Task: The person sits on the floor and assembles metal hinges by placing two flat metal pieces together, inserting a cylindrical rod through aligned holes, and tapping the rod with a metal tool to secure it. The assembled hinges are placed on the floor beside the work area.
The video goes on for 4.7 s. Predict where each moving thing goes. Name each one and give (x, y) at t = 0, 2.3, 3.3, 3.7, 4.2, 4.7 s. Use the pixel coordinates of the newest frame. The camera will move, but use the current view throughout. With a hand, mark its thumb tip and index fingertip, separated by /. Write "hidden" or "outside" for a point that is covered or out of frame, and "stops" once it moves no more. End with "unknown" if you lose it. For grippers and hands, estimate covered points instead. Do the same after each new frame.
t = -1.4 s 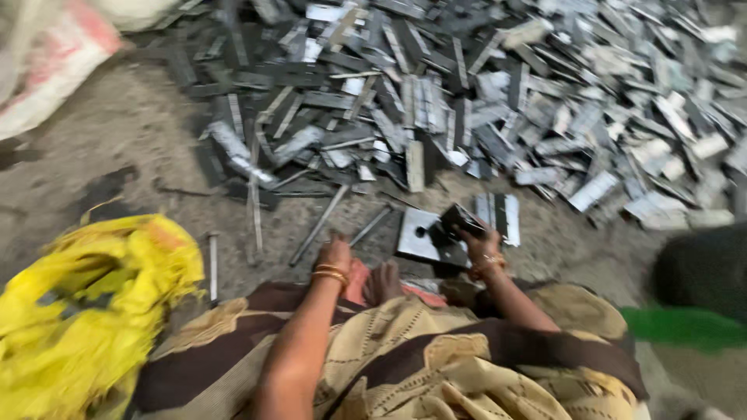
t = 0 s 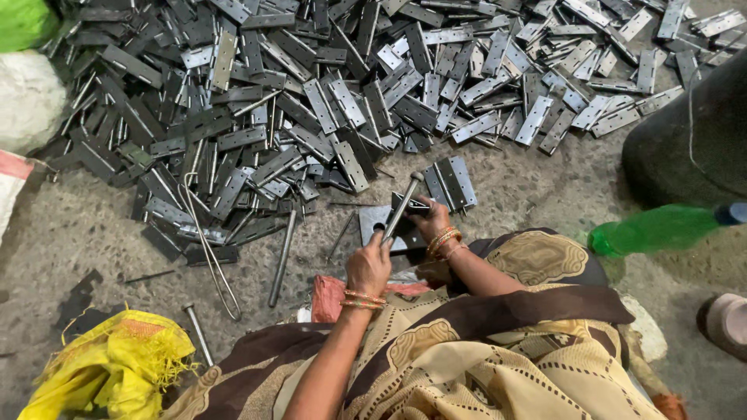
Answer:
long steel bolt: (400, 209) (318, 248) stops
dark metal hinge: (410, 207) (551, 100) hidden hidden hidden hidden
dark metal hinge: (449, 184) (449, 184) (449, 184) (445, 179) (451, 181) (464, 151)
left hand: (387, 238)/(382, 236) (318, 269)/(307, 270) (312, 285)/(301, 286) (314, 286)/(300, 287) (312, 281)/(302, 281) (316, 273)/(304, 275)
right hand: (405, 214)/(405, 197) (553, 121)/(564, 92) (446, 193)/(473, 173) (443, 197)/(463, 182) (451, 176)/(459, 182) (474, 150)/(469, 151)

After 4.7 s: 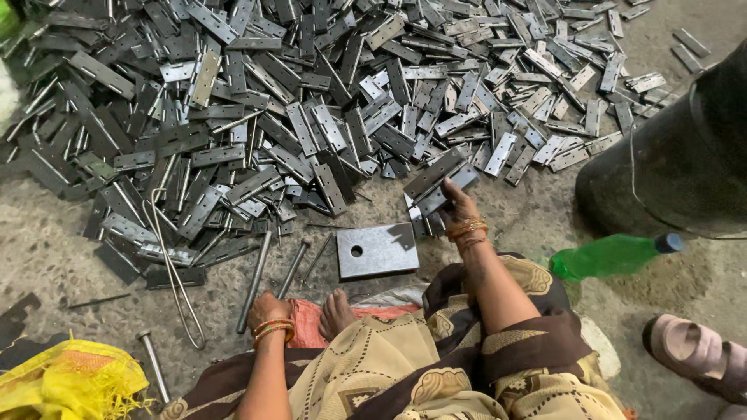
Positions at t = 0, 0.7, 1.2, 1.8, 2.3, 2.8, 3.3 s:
long steel bolt: (293, 270) (293, 270) (293, 255) (369, 241) (372, 240) (243, 114) (375, 217)
dark metal hinge: (440, 181) (394, 230) (391, 223) (387, 228) stops
left hand: (287, 299)/(274, 301) (287, 299)/(274, 301) (288, 278)/(280, 283) (363, 269)/(360, 271) (363, 272)/(360, 278) (315, 229)/(319, 207) (355, 240)/(350, 241)
right hand: (448, 180)/(443, 181) (386, 230)/(388, 219) (388, 231)/(390, 220) (385, 237)/(386, 215) (383, 236)/(386, 219) (376, 235)/(378, 218) (380, 235)/(379, 218)

